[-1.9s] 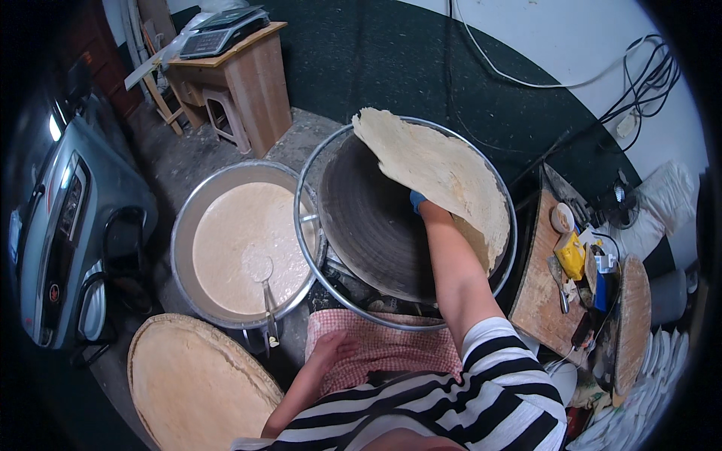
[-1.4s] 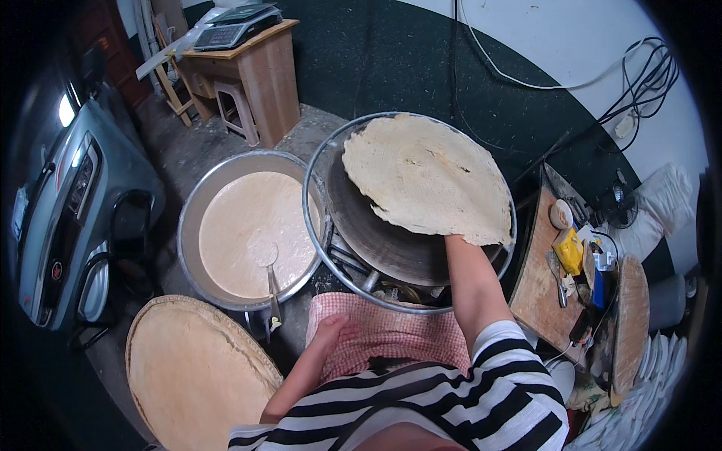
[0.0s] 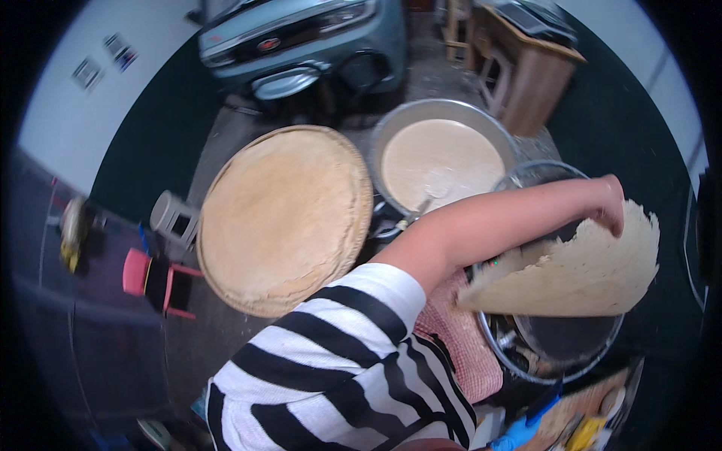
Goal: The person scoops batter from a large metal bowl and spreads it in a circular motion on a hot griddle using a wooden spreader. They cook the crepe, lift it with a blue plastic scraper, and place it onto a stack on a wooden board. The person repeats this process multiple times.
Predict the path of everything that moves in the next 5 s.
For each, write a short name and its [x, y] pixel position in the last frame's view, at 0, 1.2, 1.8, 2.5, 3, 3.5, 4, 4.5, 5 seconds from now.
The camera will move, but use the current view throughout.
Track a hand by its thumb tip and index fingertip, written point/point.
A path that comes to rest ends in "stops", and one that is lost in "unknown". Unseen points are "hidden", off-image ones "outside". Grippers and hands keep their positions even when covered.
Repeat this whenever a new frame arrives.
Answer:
large thin cooked crepe: [575, 274] [282, 227] [289, 205] stops
blue plastic scraper: [546, 400] [568, 293] [560, 306] [543, 261] [554, 273] [642, 295] [504, 218] [643, 303] [546, 443]
left hand: [613, 238]/[608, 221] [226, 275]/[224, 277] [232, 284]/[232, 288] [321, 217]/[309, 204] [371, 247]/[367, 229] [377, 246]/[374, 228] [383, 246]/[381, 229] [384, 246]/[384, 227] [390, 236]/[389, 217]
right hand: [536, 404]/[546, 397] [560, 311]/[567, 297] [557, 326]/[563, 310] [541, 287]/[543, 278] [546, 300]/[548, 285] [632, 310]/[640, 296] [504, 239]/[502, 243] [630, 321]/[643, 304] outside

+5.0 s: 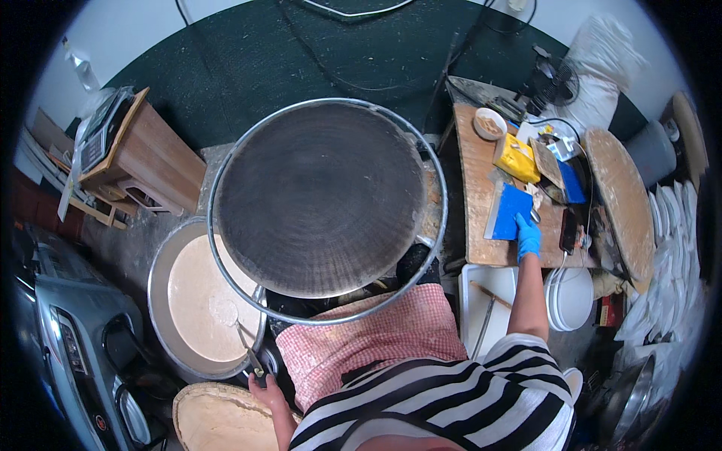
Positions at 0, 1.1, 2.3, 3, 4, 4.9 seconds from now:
metal ladle: [240, 334] [240, 326] [241, 313] [244, 294] [235, 314] [240, 303]
left hand: [268, 377]/[251, 374] [250, 342]/[259, 338] [249, 340]/[252, 342] [259, 312]/[263, 313] [259, 340]/[257, 343] [256, 318]/[262, 324]
right hand: [518, 214]/[519, 214] [498, 311]/[494, 316] [514, 313]/[508, 320] [514, 311]/[513, 320] [498, 308]/[496, 318] [499, 305]/[498, 315]

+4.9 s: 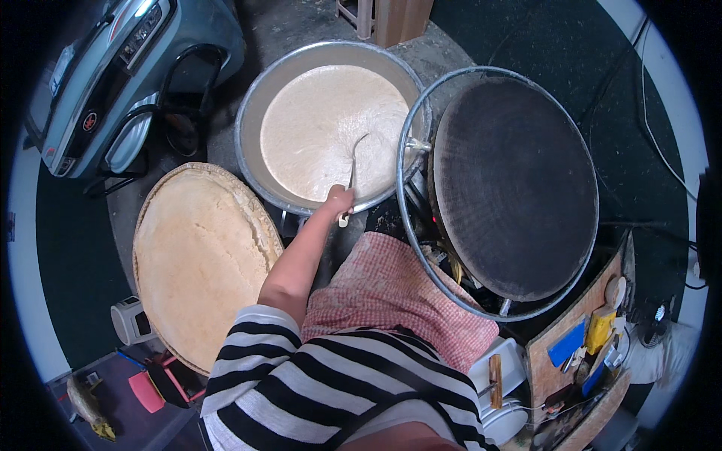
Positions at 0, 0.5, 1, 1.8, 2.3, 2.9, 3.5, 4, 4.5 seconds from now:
metal ladle: [354, 161] [368, 176] [360, 170] [333, 162] stops
wooden spreader with metal handle: [494, 382] [494, 382] [494, 382] [498, 394] [523, 389] [558, 406] stops
left hand: [352, 187]/[350, 197] [343, 194]/[356, 199] [331, 198]/[347, 200] [301, 186]/[322, 188] [299, 187]/[322, 189] [302, 189]/[325, 191] [298, 193]/[322, 195] stops
right hand: [478, 374]/[469, 378] [482, 372]/[472, 376] [483, 374]/[473, 377] [472, 388]/[457, 390] [497, 376]/[483, 379] [541, 381]/[528, 386] stops

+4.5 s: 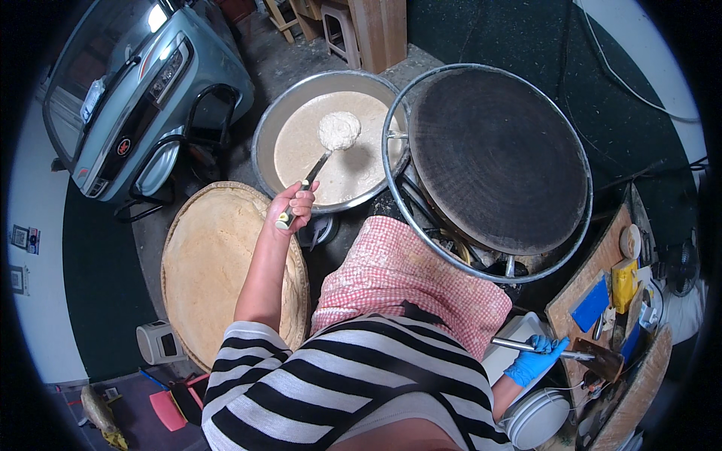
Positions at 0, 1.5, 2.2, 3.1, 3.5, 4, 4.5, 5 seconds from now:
metal ladle: [327, 154] [324, 153] [352, 118] [429, 100] [404, 101] [337, 188] stops
wooden spreader with metal handle: [587, 357] [585, 350] [587, 346] [513, 109] [470, 111] [464, 113] [463, 137] [465, 150]
left hand: [298, 183]/[318, 182] [294, 183]/[313, 182] [316, 153]/[341, 156] [401, 162]/[399, 143] [373, 158]/[392, 156] [324, 217]/[333, 219] [408, 225]/[404, 224] [410, 212]/[410, 219]
right hand: [566, 342]/[552, 348] [564, 336]/[549, 343] [561, 331]/[547, 338] [505, 138]/[512, 128] [470, 135]/[473, 117] [470, 146]/[472, 124] [473, 178]/[474, 151] [479, 193]/[478, 165]

